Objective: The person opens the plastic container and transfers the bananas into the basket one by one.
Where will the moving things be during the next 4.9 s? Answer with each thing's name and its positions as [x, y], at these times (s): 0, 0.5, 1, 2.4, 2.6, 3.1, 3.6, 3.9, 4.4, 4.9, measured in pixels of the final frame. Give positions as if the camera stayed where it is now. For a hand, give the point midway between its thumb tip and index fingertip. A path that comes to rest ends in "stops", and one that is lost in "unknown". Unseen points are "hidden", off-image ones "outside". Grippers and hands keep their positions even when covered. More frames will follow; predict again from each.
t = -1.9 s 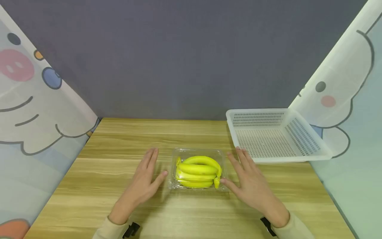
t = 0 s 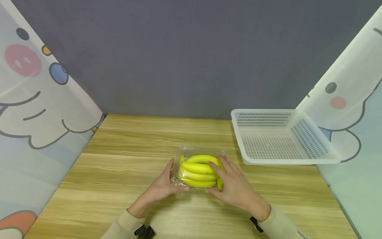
right hand: [208, 180] [208, 180] [210, 180] [212, 176] [212, 176] [211, 175] [214, 176] [215, 174] [215, 171] [214, 170]

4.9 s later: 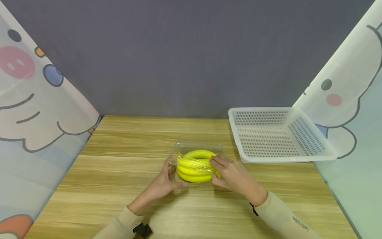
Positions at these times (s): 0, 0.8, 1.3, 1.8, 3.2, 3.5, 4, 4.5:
clear plastic clamshell container: [198, 163] [199, 164] [199, 164] [199, 161] [200, 158] [200, 156] stops
right hand: [212, 169] [214, 156] [216, 150] [216, 142] [217, 127] [217, 124] [218, 119] [221, 116]

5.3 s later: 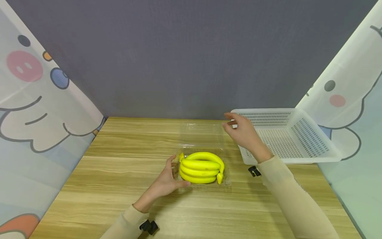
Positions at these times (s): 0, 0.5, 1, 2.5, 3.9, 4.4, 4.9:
right hand: [225, 120] [220, 123] [219, 130] [205, 155] [200, 168] [198, 171] [196, 171]

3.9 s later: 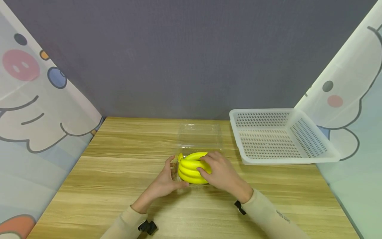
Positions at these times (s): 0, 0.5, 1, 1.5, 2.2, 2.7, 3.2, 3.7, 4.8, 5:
bunch of three yellow bananas: [198, 171] [198, 171] [198, 171] [198, 171] [198, 170] [198, 170] [198, 168] [198, 165] stops

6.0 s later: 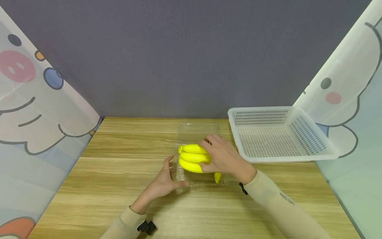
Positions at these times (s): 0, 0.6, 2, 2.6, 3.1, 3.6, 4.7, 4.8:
bunch of three yellow bananas: [199, 158] [201, 153] [212, 142] [217, 138] [222, 135] [227, 132] [241, 127] [242, 127]
right hand: [200, 157] [204, 151] [218, 141] [225, 137] [230, 133] [236, 130] [251, 125] [252, 125]

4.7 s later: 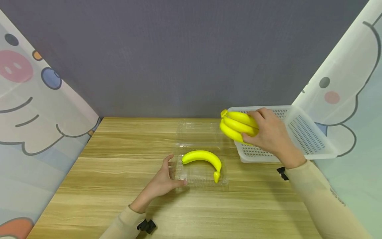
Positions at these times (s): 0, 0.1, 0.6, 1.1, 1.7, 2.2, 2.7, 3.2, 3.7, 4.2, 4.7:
bunch of three yellow bananas: [239, 127] [241, 127] [246, 127] [253, 128] [263, 129] [269, 129] [274, 131] [279, 133] [281, 136] [285, 139] [287, 140]
right hand: [249, 125] [250, 124] [256, 125] [262, 126] [273, 126] [279, 126] [284, 127] [289, 129] [291, 132] [293, 135] [297, 137]

